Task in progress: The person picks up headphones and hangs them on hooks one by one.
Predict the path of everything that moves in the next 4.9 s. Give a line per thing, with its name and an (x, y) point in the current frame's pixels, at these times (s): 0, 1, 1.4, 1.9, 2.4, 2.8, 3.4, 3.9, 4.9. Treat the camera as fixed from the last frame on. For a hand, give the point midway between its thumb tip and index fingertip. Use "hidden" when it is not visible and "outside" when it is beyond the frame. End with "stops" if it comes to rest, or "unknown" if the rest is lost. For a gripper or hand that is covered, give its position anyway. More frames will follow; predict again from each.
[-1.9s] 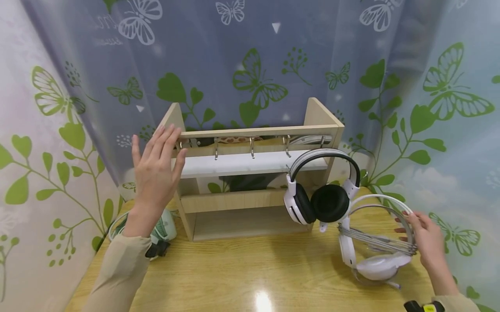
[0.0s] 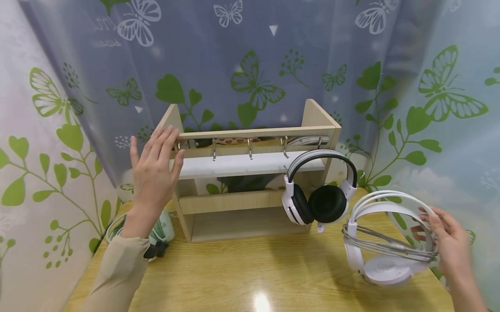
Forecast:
all-white headphones with grey cable: (389, 243) (389, 241) (379, 238) (362, 235) (345, 232) (332, 231) (319, 229) (308, 230) (285, 227)
right hand: (417, 207) (414, 199) (404, 196) (385, 192) (368, 190) (354, 188) (341, 186) (331, 184) (307, 181)

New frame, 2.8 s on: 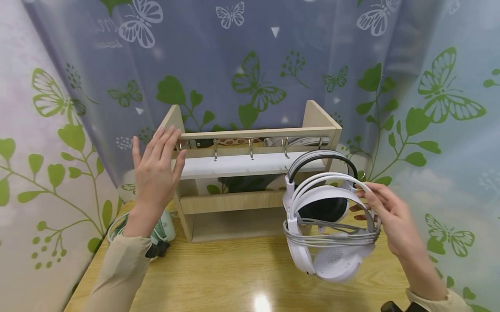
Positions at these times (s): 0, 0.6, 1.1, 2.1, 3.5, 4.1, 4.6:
all-white headphones with grey cable: (332, 231) (319, 230) (308, 230) (285, 227) (261, 213) (259, 209) (258, 208)
right hand: (354, 189) (342, 186) (331, 184) (308, 182) (287, 169) (284, 167) (283, 167)

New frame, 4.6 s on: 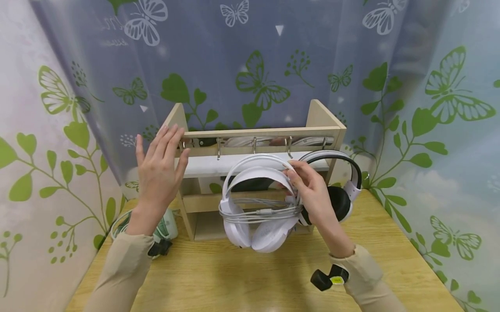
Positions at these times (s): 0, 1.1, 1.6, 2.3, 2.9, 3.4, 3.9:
right hand: (286, 166) (279, 167) (278, 168) (276, 169) (275, 168) (275, 168) (279, 171)

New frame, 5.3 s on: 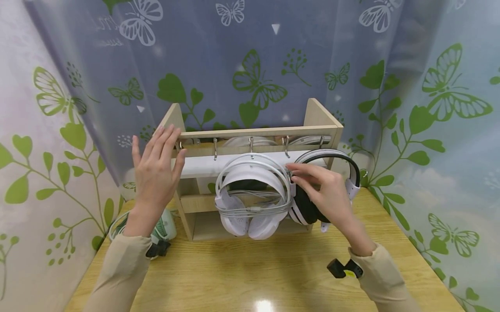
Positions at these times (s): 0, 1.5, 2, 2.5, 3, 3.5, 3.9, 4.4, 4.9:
left hand: (186, 140) (186, 141) (186, 141) (185, 140) (165, 144) (159, 166) (156, 190) (155, 215) (157, 226)
right hand: (289, 172) (313, 134) stops

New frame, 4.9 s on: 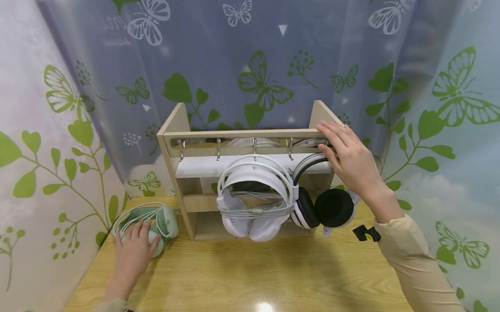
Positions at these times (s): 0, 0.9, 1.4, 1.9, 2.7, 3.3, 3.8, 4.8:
mint green headphones: (146, 229) (146, 229) (146, 233) (147, 237) (148, 240) (150, 243) (152, 247) (153, 250)
left hand: (160, 224) (162, 229) (163, 232) (163, 236) (166, 239) (167, 243) (169, 248) (163, 241)

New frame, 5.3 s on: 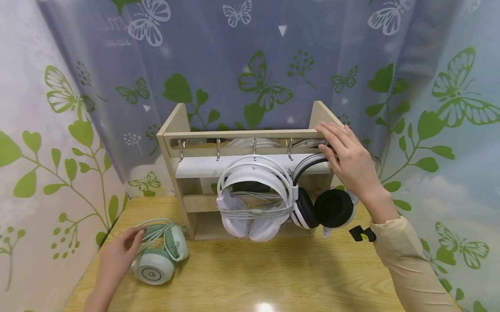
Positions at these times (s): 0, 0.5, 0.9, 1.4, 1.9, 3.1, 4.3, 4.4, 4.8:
left hand: (151, 226) (127, 226) (118, 235) (121, 240) (120, 246) (123, 234) (126, 226) stops

